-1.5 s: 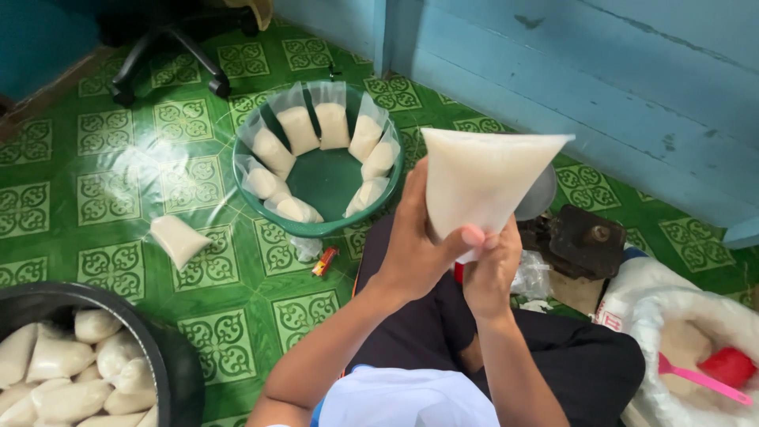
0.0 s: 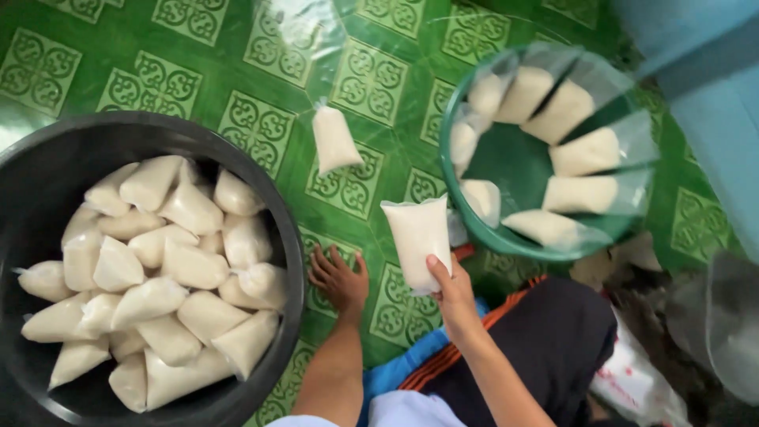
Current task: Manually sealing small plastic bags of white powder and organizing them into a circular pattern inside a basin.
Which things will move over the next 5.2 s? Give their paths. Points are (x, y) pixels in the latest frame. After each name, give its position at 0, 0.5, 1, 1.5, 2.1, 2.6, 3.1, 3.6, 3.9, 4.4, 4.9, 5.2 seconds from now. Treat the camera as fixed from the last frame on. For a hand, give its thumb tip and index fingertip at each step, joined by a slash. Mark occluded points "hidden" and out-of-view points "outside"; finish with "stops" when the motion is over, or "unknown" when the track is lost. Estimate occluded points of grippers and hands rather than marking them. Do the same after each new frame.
sealed plastic bag of white powder: (419, 243) (398, 171) (373, 135) (374, 123) stops
left hand: (357, 257)/(331, 248) (360, 250)/(335, 243) (363, 255)/(338, 249) (364, 255)/(340, 248) (364, 249)/(341, 243) (363, 252)/(342, 243) (364, 250)/(343, 243) (364, 250)/(343, 244) (365, 250)/(344, 243) (371, 245)/(348, 239) (391, 240)/(362, 238) (384, 242)/(359, 239)
right hand: (426, 251)/(422, 259) (392, 165)/(398, 180) (366, 135)/(383, 140) (359, 141)/(381, 106) (354, 164)/(362, 132) (461, 193)/(459, 186) (491, 212)/(503, 196) (505, 217)/(500, 203) (501, 212)/(499, 199) (633, 221)/(627, 206) (607, 236)/(614, 222) (610, 239)/(603, 227)

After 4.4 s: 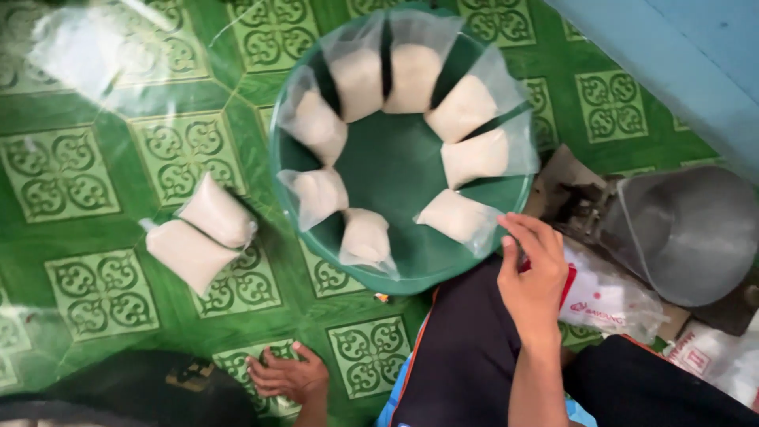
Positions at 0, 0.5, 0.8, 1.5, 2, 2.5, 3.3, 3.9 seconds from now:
open plastic bag of white powder: (460, 218) (460, 218) (457, 218) (524, 268) outside outside outside (672, 418)
left hand: (292, 344)/(267, 349) (303, 340)/(275, 349) (299, 340)/(274, 349) (292, 345)/(266, 356) (308, 339)/(273, 345) outside outside outside
right hand: (513, 234)/(500, 219) (507, 224)/(506, 205) (511, 224)/(498, 217) (614, 299)/(612, 308) outside outside outside outside

